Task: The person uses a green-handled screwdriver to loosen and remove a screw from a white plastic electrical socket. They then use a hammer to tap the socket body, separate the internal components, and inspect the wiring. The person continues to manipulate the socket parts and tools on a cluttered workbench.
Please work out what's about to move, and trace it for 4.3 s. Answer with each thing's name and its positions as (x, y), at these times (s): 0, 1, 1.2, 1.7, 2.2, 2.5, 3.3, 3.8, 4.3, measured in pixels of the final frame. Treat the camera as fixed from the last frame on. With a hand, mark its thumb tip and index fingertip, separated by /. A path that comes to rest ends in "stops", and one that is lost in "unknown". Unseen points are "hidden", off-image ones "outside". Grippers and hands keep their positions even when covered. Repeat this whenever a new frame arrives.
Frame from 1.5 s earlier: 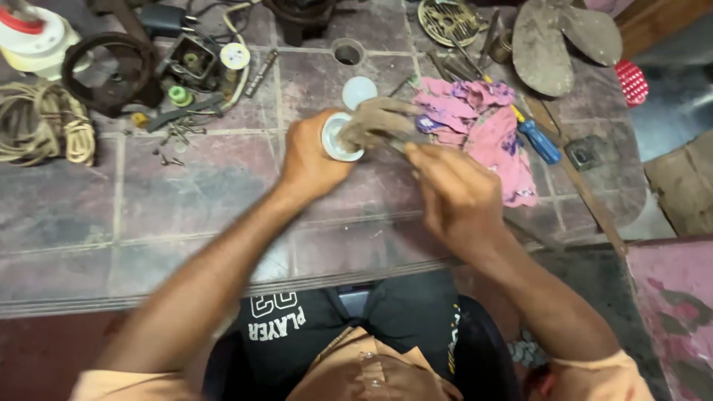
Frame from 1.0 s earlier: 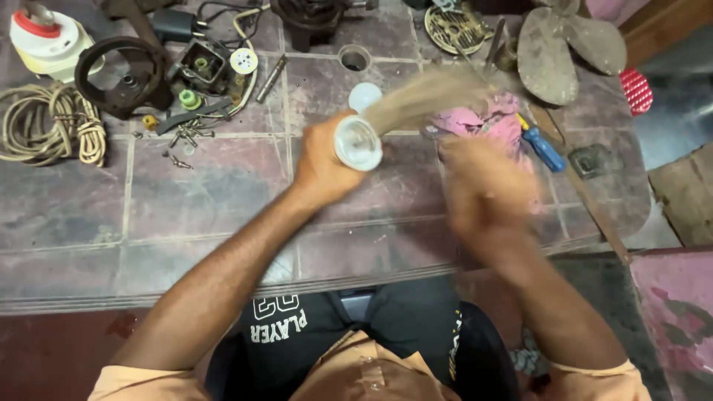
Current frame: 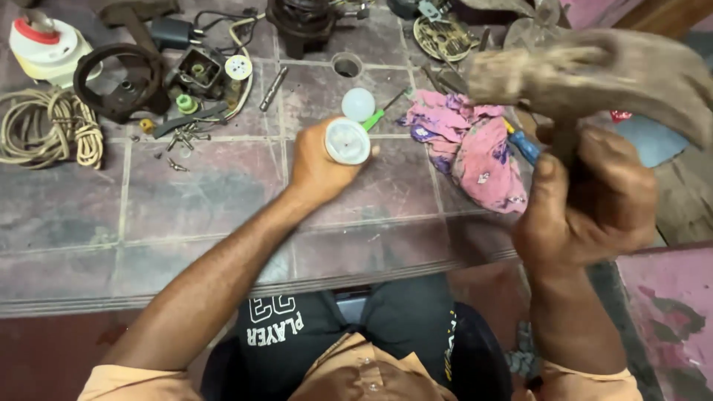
claw hammer: (566, 117) (538, 163) (435, 205) (492, 209) (598, 185) (454, 184) (586, 170) (545, 164) (413, 214)
white plastic socket body: (346, 141) (358, 175) (367, 179) (359, 188) (354, 198) (357, 196) (345, 201) (345, 210) (356, 213)
left hand: (377, 150)/(358, 140) (389, 174)/(366, 171) (395, 185)/(383, 164) (379, 192)/(362, 185) (382, 197)/(358, 196) (371, 198)/(357, 194) (374, 203)/(353, 198) (377, 215)/(350, 210) (388, 220)/(364, 208)
right hand: (552, 155)/(587, 150) (506, 195)/(528, 188) (462, 236)/(454, 227) (491, 240)/(502, 235) (545, 225)/(572, 228) (467, 215)/(472, 195) (554, 213)/(591, 199) (514, 202)/(525, 193) (427, 232)/(429, 205)

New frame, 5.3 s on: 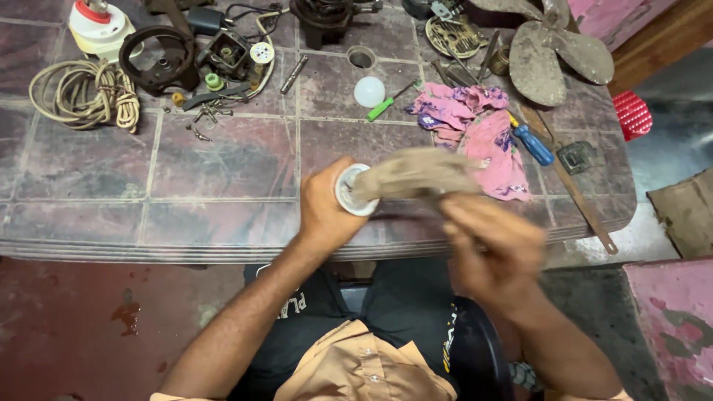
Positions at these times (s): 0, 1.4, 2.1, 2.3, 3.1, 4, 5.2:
claw hammer: (437, 195) (450, 173) (522, 135) (431, 172) (527, 151) (439, 176) (436, 166)
white plastic socket body: (355, 189) (344, 169) (359, 155) (374, 167) (356, 159) (368, 174) (360, 200)
left hand: (379, 190)/(363, 182) (368, 172)/(348, 167) (383, 158)/(365, 152) (398, 170)/(382, 158) (388, 166)/(363, 162) (398, 187)/(369, 173) (373, 201)/(365, 176)
right hand: (453, 218)/(455, 202) (466, 204)/(467, 189) (512, 179)/(522, 170) (441, 196)/(443, 180) (519, 181)/(545, 166) (449, 198)/(454, 180) (436, 172)/(442, 159)

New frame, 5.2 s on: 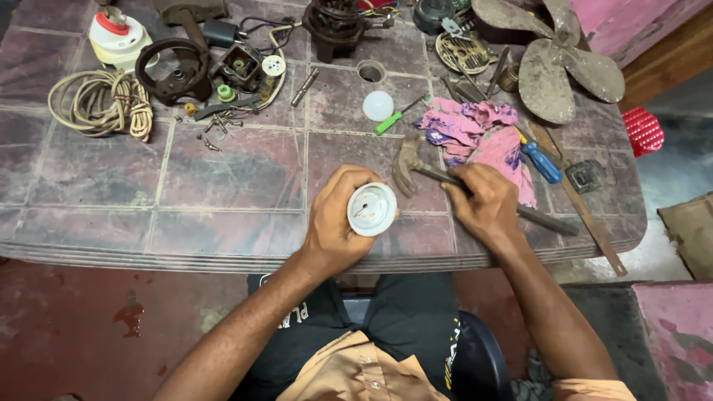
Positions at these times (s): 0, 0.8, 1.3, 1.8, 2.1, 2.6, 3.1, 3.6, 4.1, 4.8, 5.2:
claw hammer: (446, 177) (461, 166) (442, 200) (595, 158) (424, 193) (429, 195) (430, 203) (512, 167) (667, 145) (500, 160) (468, 156)
white plastic socket body: (371, 208) (357, 188) (373, 193) (366, 180) (368, 189) (380, 195) (381, 188) (380, 187) (370, 189) (379, 187) (352, 199)
left hand: (383, 210)/(376, 185) (396, 203)/(365, 174) (399, 200)/(383, 181) (395, 184)/(368, 177) (396, 195)/(372, 181) (409, 207)/(382, 185) (415, 201)/(388, 171) (414, 196)/(383, 173) (400, 197)/(375, 174) (411, 198)/(384, 173) (384, 222)/(351, 163)
right hand: (446, 184)/(452, 171) (466, 173)/(468, 157) (455, 217)/(453, 201) (556, 197)/(574, 184) (440, 216)/(441, 195) (447, 217)/(441, 194) (440, 233)/(440, 211) (504, 211)/(513, 196) (589, 180)/(615, 159) (487, 211)/(511, 186) (472, 180)/(477, 153)

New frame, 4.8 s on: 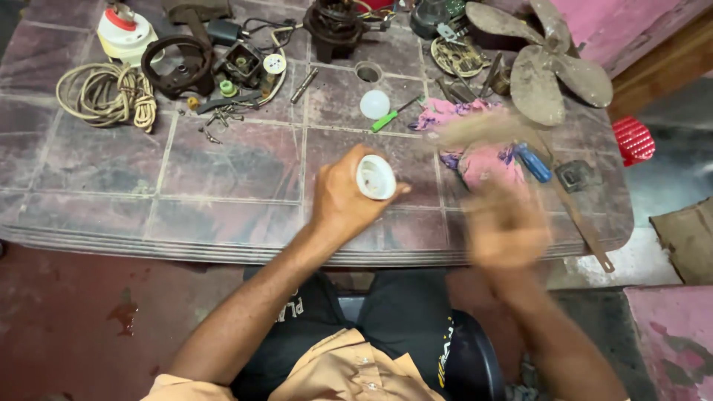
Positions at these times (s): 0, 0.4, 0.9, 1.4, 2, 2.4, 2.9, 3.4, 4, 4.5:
claw hammer: (490, 150) (461, 148) (415, 165) (411, 157) stops
white plastic socket body: (375, 177) (350, 188) (355, 203) (355, 185) (377, 129) (365, 117) (367, 125) (365, 126) (367, 131) (374, 128)
green-handled screwdriver: (391, 115) (391, 115) (391, 115) (391, 115) (418, 93) (457, 94) (428, 107) (417, 113) (427, 103) (449, 87)
left hand: (406, 188)/(381, 164) (380, 210)/(350, 153) (377, 234)/(358, 171) (373, 210)/(362, 152) (381, 146)/(390, 101) (380, 140)/(368, 92) (383, 148)/(370, 98) (380, 152)/(371, 100) (377, 156)/(374, 105) (381, 151)/(378, 98)
right hand: (478, 202)/(501, 177) (465, 173)/(470, 147) (415, 170)/(417, 160) (410, 119)/(408, 102) (424, 105)/(421, 93) (451, 95)/(476, 73) (423, 111)/(439, 96) (413, 116)/(426, 103) (423, 104)/(433, 95) (441, 90)/(444, 83)

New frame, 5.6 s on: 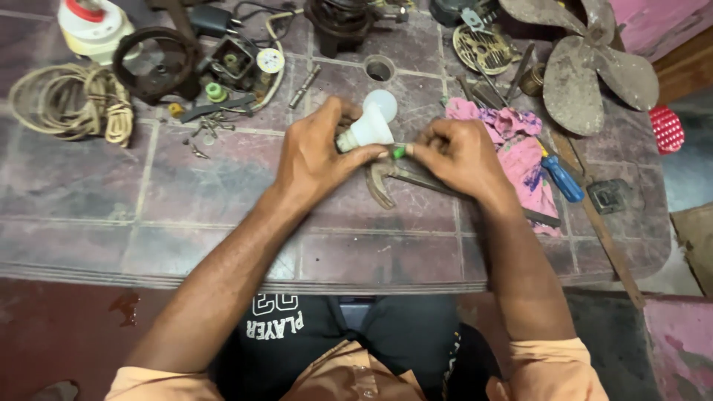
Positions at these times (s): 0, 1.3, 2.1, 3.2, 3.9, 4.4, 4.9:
claw hammer: (428, 183) (443, 188) (448, 189) (452, 162) (447, 170) (457, 180) (478, 181)
white plastic socket body: (369, 129) (362, 132) (362, 144) (360, 158) (359, 158) (359, 157) (370, 149)
green-handled screwdriver: (401, 151) hidden hidden (430, 169) stops
metal socket cap with wires: (344, 141) (347, 140) (383, 133) (381, 156) (383, 157) (382, 154) (395, 144)
left hand: (384, 152)/(355, 112) (367, 144)/(352, 109) (381, 153)/(365, 119) (370, 193)/(362, 135) (370, 197)/(361, 138) (371, 193)/(360, 139) (379, 178)/(377, 126)
right hand: (416, 145)/(425, 141) (438, 187)/(460, 180) (445, 186)/(465, 178) (454, 172)/(453, 154) (451, 175)/(448, 157) (458, 179)/(459, 160) (476, 180)/(487, 168)

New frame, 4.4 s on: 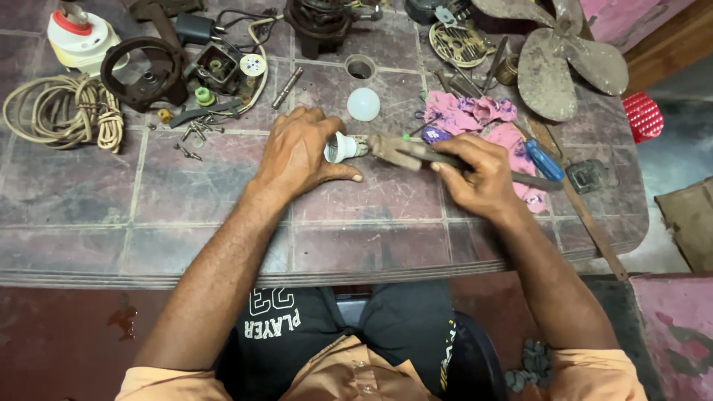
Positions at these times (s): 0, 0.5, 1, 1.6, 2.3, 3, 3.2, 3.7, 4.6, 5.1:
claw hammer: (429, 156) (451, 159) (479, 144) stops
white plastic socket body: (340, 147) (348, 135) (355, 140) (349, 131) (353, 136) (346, 142) (346, 142) hidden hidden hidden
metal socket cap with wires: (363, 145) (374, 132) (379, 138) (387, 131) (401, 132) (380, 139) (376, 145) (376, 146) (379, 149) (379, 163)
left hand: (354, 182)/(341, 131) (360, 166)/(354, 114) (365, 170)/(362, 120) (372, 165)/(354, 106) (367, 160)/(357, 110) (378, 160)/(363, 116) (374, 159)/(370, 129) (371, 157)/(370, 131) (365, 143)/(366, 125) (370, 148)/(372, 128)
right hand: (436, 165)/(437, 146) (455, 166)/(464, 153) (381, 147)/(373, 129) (400, 133)/(390, 117) (415, 138)/(400, 117) (395, 139)/(380, 124) (383, 150)/(377, 132) (390, 141)/(381, 133) (389, 142)/(376, 135) (383, 146)/(367, 149)

